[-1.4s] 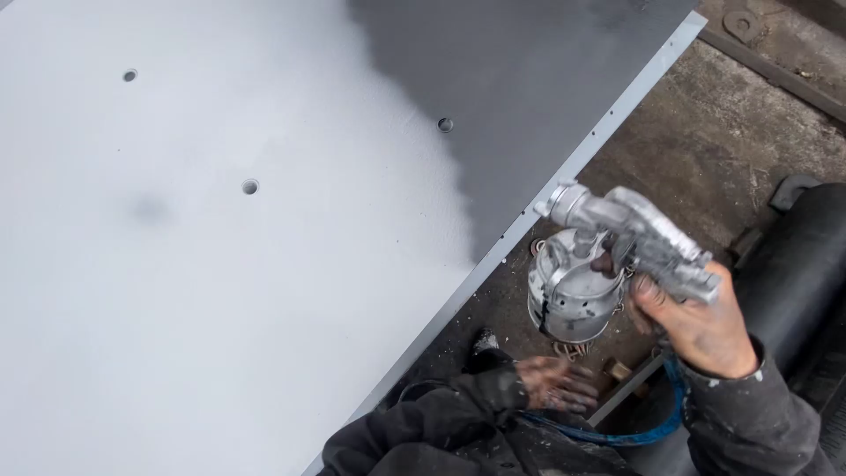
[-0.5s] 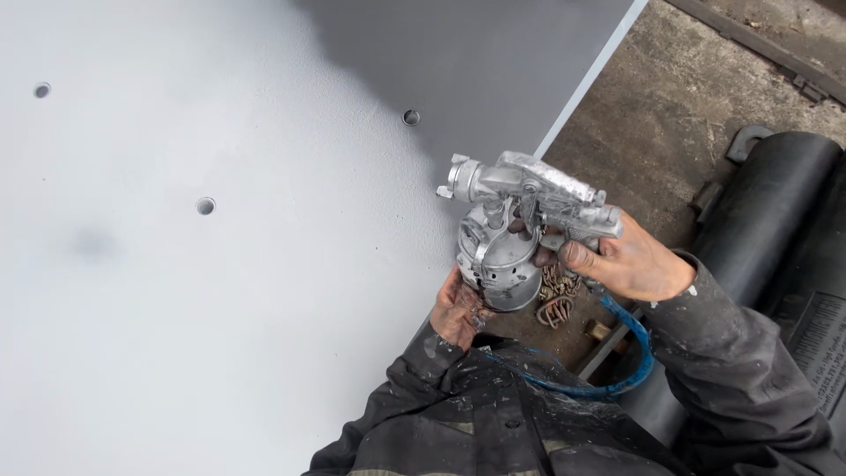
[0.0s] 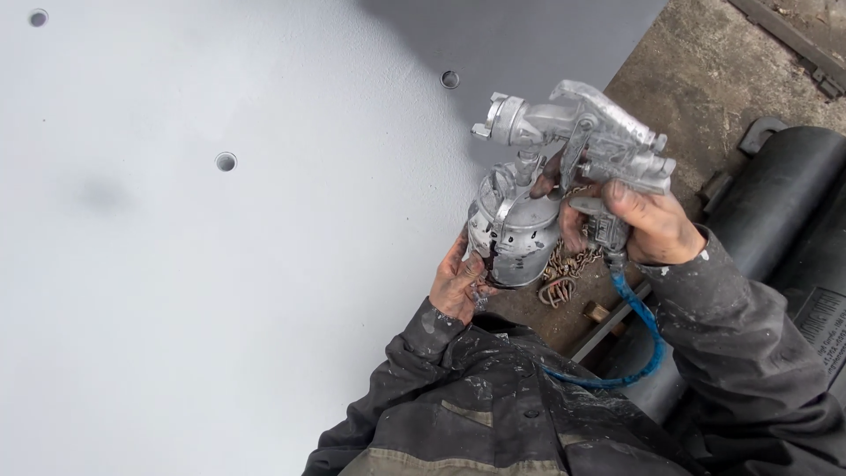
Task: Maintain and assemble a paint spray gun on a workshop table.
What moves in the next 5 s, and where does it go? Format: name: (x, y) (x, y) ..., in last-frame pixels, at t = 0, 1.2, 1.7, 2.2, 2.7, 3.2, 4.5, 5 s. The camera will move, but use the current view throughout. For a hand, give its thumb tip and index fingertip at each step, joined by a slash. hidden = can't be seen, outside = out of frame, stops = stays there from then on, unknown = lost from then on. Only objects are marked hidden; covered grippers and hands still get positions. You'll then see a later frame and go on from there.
silver paint spray gun with cup: (545, 178) (581, 79) (576, 51) (551, 57) (521, 125) (522, 208) (484, 229) (492, 229)
blue air hose: (653, 362) (657, 354) (625, 301) (617, 295) (643, 352) (599, 400) (577, 387) (594, 390)
left hand: (479, 260)/(469, 225) (550, 274)/(586, 288) (578, 312)/(584, 322) (574, 323)/(583, 323) (500, 305)/(518, 301) (451, 275)/(459, 282) (560, 280)/(563, 274) (578, 279)/(589, 273)
right hand: (617, 188)/(557, 159) (598, 48)/(586, 74) outside/(585, 3) outside/(550, 21) (527, 97)/(539, 129) (540, 237)/(533, 204) (525, 291)/(522, 263) (542, 299)/(539, 268)

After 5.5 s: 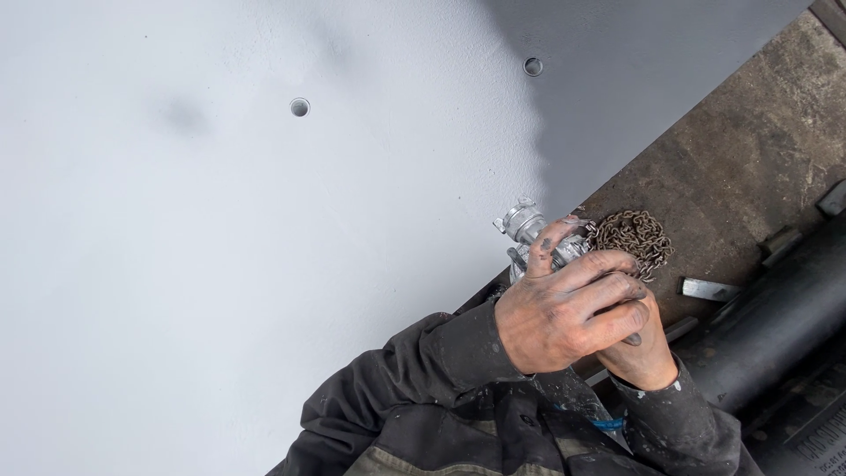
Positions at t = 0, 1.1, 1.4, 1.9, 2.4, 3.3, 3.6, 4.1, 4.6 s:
blue air hose: (608, 423) (604, 426) (603, 426) (601, 426) (592, 406) (591, 423) (582, 422) (577, 428) (582, 432)
left hand: (626, 313)/(630, 321) (632, 309)/(637, 317) (625, 308)/(634, 315) (628, 323)/(635, 327) (614, 309)/(638, 302) (609, 315)/(622, 302) (628, 335)/(633, 303) (620, 321)/(625, 307) (616, 336)/(620, 306)
right hand: (569, 321)/(579, 296) (578, 324)/(584, 298) (578, 318)/(588, 303) (582, 329)/(584, 302) (575, 325)/(599, 292) (563, 326)/(566, 292) (579, 321)/(581, 295) (582, 309)/(588, 291) (573, 320)/(581, 291)

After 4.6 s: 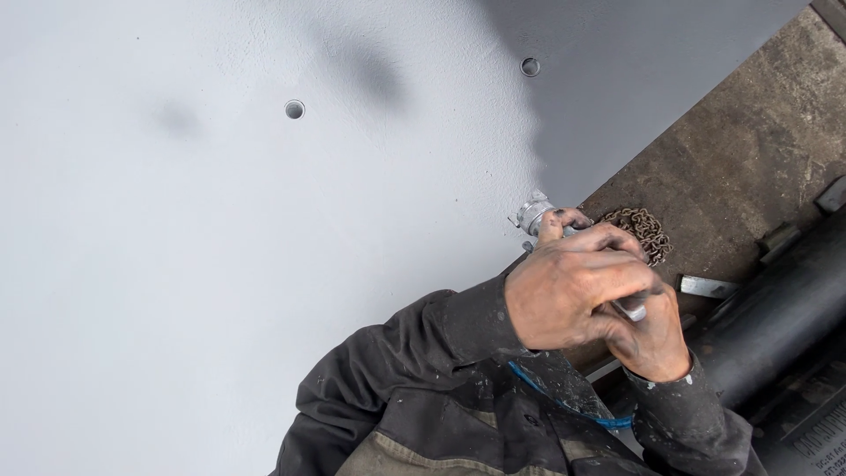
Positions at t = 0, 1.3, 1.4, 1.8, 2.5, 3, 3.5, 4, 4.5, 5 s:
silver paint spray gun with cup: (555, 233) (565, 226) (559, 226) (557, 226) (562, 224) (566, 228) (736, 122) (736, 38) (647, 53) (605, 138)
blue air hose: (595, 419) (590, 396) (593, 398) (596, 398) (589, 393) (596, 396) (698, 363) (709, 315) (701, 308) (689, 385)
left hand: (631, 322)/(635, 292) (619, 306)/(638, 290) (609, 314)/(643, 278) (604, 320)/(634, 273) (617, 306)/(640, 283) (635, 345)/(649, 260) (589, 264)/(582, 243) (654, 344)/(673, 312) (653, 339)/(666, 319) (515, 233)/(557, 222)
right hand: (586, 307)/(594, 278) (574, 300)/(579, 270) (568, 298)/(581, 270) (560, 297)/(575, 255) (566, 297)/(579, 275) (564, 287)/(577, 252) (821, 76)/(764, 85) outside outside/(653, 15) (614, 112)/(617, 140)

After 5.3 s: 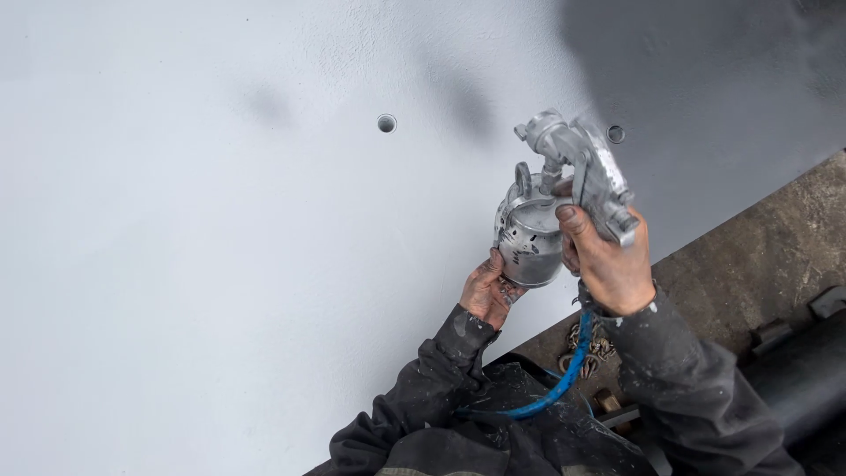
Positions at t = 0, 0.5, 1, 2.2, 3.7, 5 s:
silver paint spray gun with cup: (555, 198) (564, 231) (610, 202) (628, 343) (627, 370) (620, 371)
blue air hose: (566, 381) (563, 384) (594, 372) (566, 396) (540, 366) (532, 389)
left hand: (491, 253)/(516, 250) (503, 283)/(522, 288) (540, 306)/(545, 291) (536, 336)/(535, 311) (535, 361)/(517, 317) (533, 360)/(517, 325)
right hand: (560, 215)/(561, 218) (573, 232)/(568, 239) (625, 188)/(624, 201) (686, 388)/(662, 347) (712, 431)/(675, 395) (677, 431)/(655, 403)

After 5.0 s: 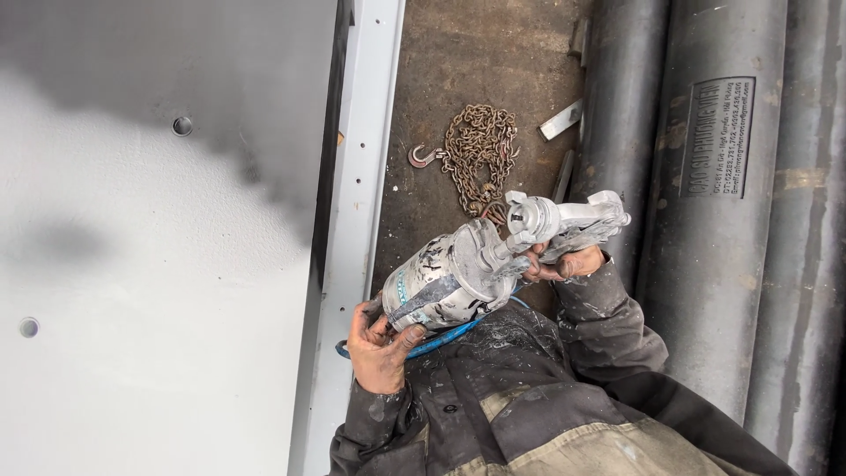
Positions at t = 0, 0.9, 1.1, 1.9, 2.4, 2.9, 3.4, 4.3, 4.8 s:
silver paint spray gun with cup: (496, 258) (479, 243) (478, 239) (467, 245) (452, 239) (454, 234) (458, 238) (464, 247) (451, 206)
blue air hose: (443, 338) (462, 325) (463, 325) (445, 332) (424, 332) (429, 325) (436, 327) (453, 330) (454, 367)
left hand: (420, 327)/(390, 299) (412, 325)/(384, 299) (411, 327)/(383, 299) (408, 334)/(376, 304) (403, 331)/(363, 314) (403, 332)/(363, 314) (407, 329)/(370, 310) (409, 332)/(378, 302) (396, 283)/(399, 268)
right hand: (569, 266)/(543, 249) (561, 244)/(539, 241) (560, 242)/(539, 240) (563, 227)/(511, 233) (557, 207)/(516, 213) (553, 199)/(524, 203) (551, 204)/(528, 205) (538, 246)/(527, 235) (465, 254)/(473, 245)

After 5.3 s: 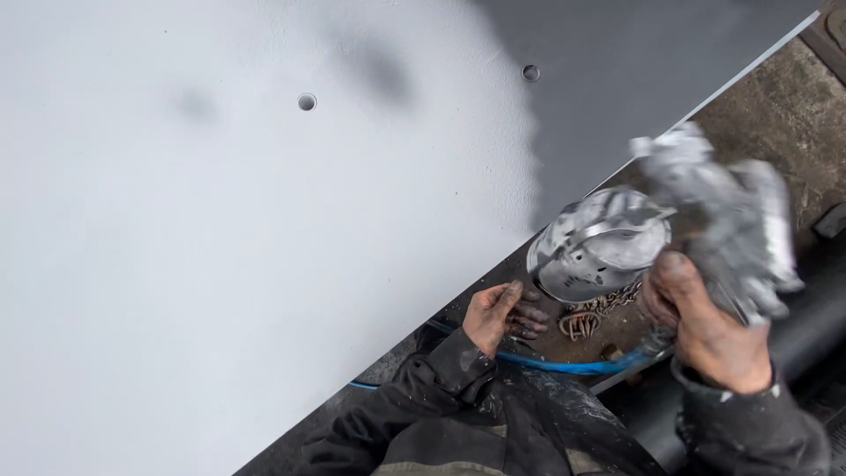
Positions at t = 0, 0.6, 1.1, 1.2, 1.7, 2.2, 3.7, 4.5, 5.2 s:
silver paint spray gun with cup: (661, 231) (593, 282) (574, 246) (570, 246) (603, 278) (626, 322) (613, 303) (523, 277) (494, 220)
blue air hose: (575, 368) (588, 414) (557, 375) (550, 368) (546, 346) (568, 353) (569, 348) (495, 344) (500, 260)
left hand: (514, 288)/(533, 293) (535, 323)/(547, 302) (516, 299)/(529, 288) (511, 296)/(523, 285) (472, 286)/(514, 286) (469, 313)/(497, 311) (477, 307)/(499, 291) (433, 301)/(426, 257) (471, 230)/(482, 195)
right hand: (671, 255)/(675, 221) (599, 297)/(594, 261) (576, 253)/(571, 223) (574, 263)/(569, 231) (675, 333)/(631, 283) (704, 383)/(680, 340) (689, 369)/(647, 330) (545, 314)/(525, 288) (520, 243)/(507, 222)

